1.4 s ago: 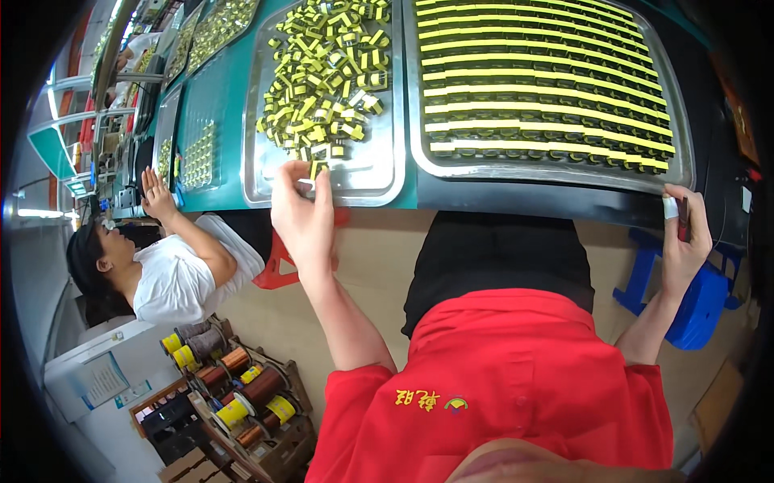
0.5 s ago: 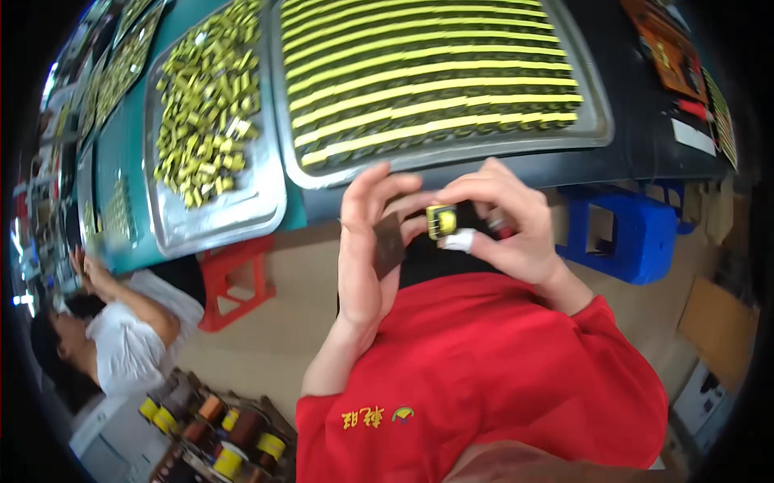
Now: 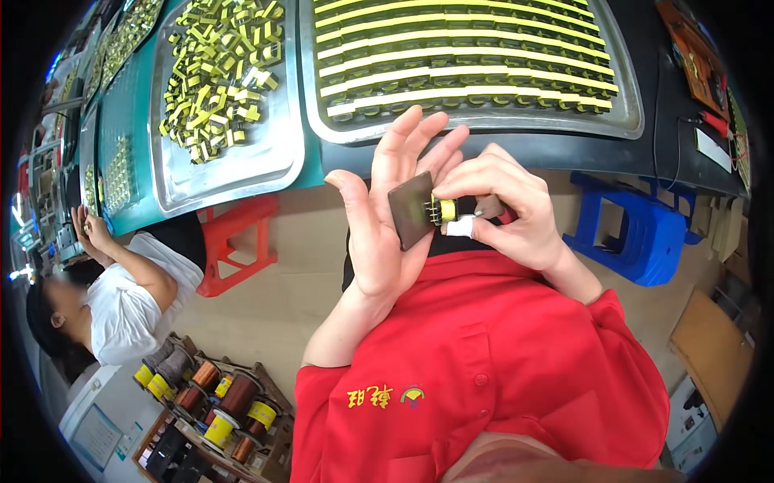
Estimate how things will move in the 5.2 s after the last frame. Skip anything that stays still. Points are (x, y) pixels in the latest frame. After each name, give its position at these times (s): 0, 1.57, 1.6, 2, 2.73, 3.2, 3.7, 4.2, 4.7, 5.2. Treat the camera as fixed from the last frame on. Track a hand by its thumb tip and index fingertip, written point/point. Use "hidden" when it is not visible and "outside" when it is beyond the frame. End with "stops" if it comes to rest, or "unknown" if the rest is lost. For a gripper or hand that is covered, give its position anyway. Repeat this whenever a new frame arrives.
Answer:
small yellow-taped transformer: (443, 210) (447, 212) (448, 206) (468, 216) (609, 108) (601, 107) (595, 100) hidden hidden hidden
metal tray with neat rows of yellow transformers: (466, 51) (466, 51) (466, 51) (466, 51) (466, 51) (466, 51) (466, 51) (471, 35) (436, 47) (453, 37)
small metal snips with red handle: (489, 208) (463, 235) (467, 231) (494, 213) (628, 111) (618, 104) (603, 91) (618, 65) (575, 64) (567, 85)
small dark square plate: (412, 210) (409, 219) (409, 215) (429, 214) (301, 203) (349, 200) (333, 253) hidden hidden hidden
left hand: (310, 174)/(412, 106) (435, 214)/(401, 140) (438, 215)/(400, 141) (467, 235)/(456, 171) (330, 214)/(333, 173) (378, 217)/(385, 179) (357, 245)/(355, 215) (287, 104)/(282, 72) (274, 97)/(251, 68) (347, 149)/(349, 139)
right hand: (463, 223)/(449, 193) (463, 215)/(461, 198) (462, 216)/(462, 195) (492, 231)/(489, 200) (618, 124)/(622, 100) (611, 123)/(615, 104) (609, 115)/(610, 93) (621, 88)/(626, 77) (582, 80)/(594, 61) (579, 89)/(581, 87)

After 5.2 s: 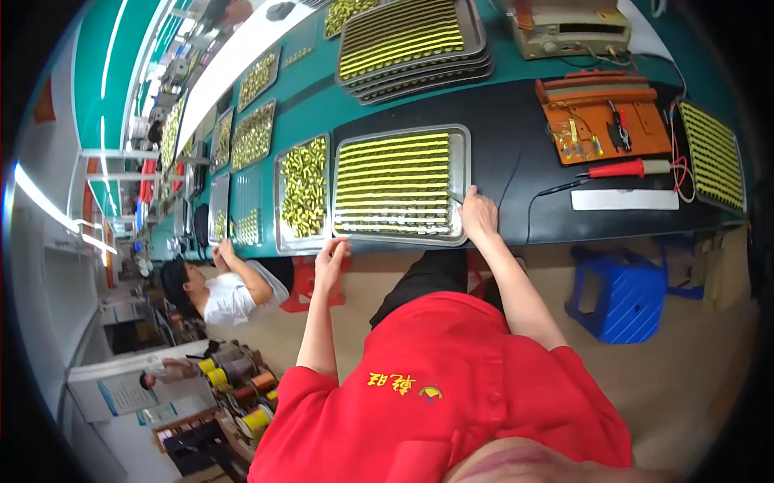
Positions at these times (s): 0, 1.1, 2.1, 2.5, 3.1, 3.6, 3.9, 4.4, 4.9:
metal tray with neat rows of yellow transformers: (400, 185) (415, 202) (491, 161) (650, 141) (724, 171) (719, 161) (718, 164) (715, 156) (715, 156)
small metal snips with red handle: (457, 199) (481, 194) (572, 138) hidden hidden hidden (742, 206) (751, 220) hidden
left hand: (342, 244)/(346, 240) (340, 212)/(342, 219) (376, 195)/(376, 200) (551, 143)/(548, 138) (673, 152)/(676, 152) (677, 150)/(678, 150) (681, 159)/(680, 157) (659, 163)/(659, 160) unknown
right hand: (465, 199)/(473, 196) (482, 199)/(484, 197) (575, 149)/(577, 144) (699, 172)/(698, 163) (746, 216)/(747, 214) (738, 192)/(739, 193) (740, 204)/(741, 204) (744, 216)/(745, 218) (742, 170)/(739, 164)

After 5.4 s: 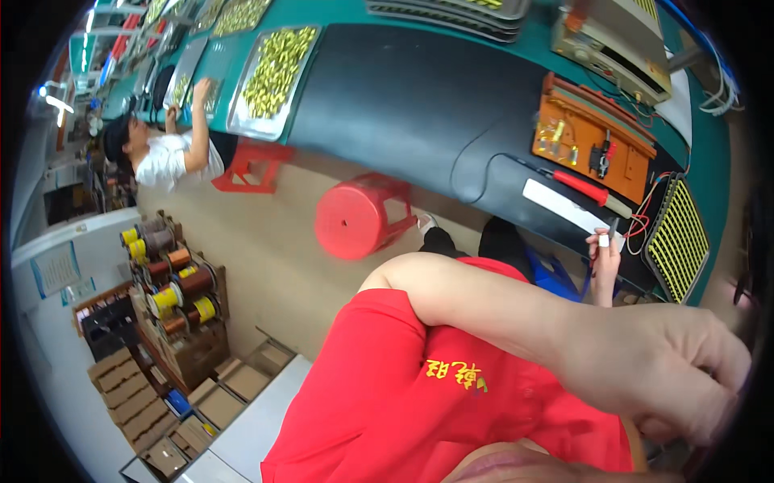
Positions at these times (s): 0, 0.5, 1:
small metal snips with red handle: (612, 231) (513, 241) (512, 254)
small dark square plate: (626, 330) (254, 462) (231, 439)
right hand: (602, 235)/(596, 229) (503, 251)/(497, 247) (508, 264)/(514, 260)

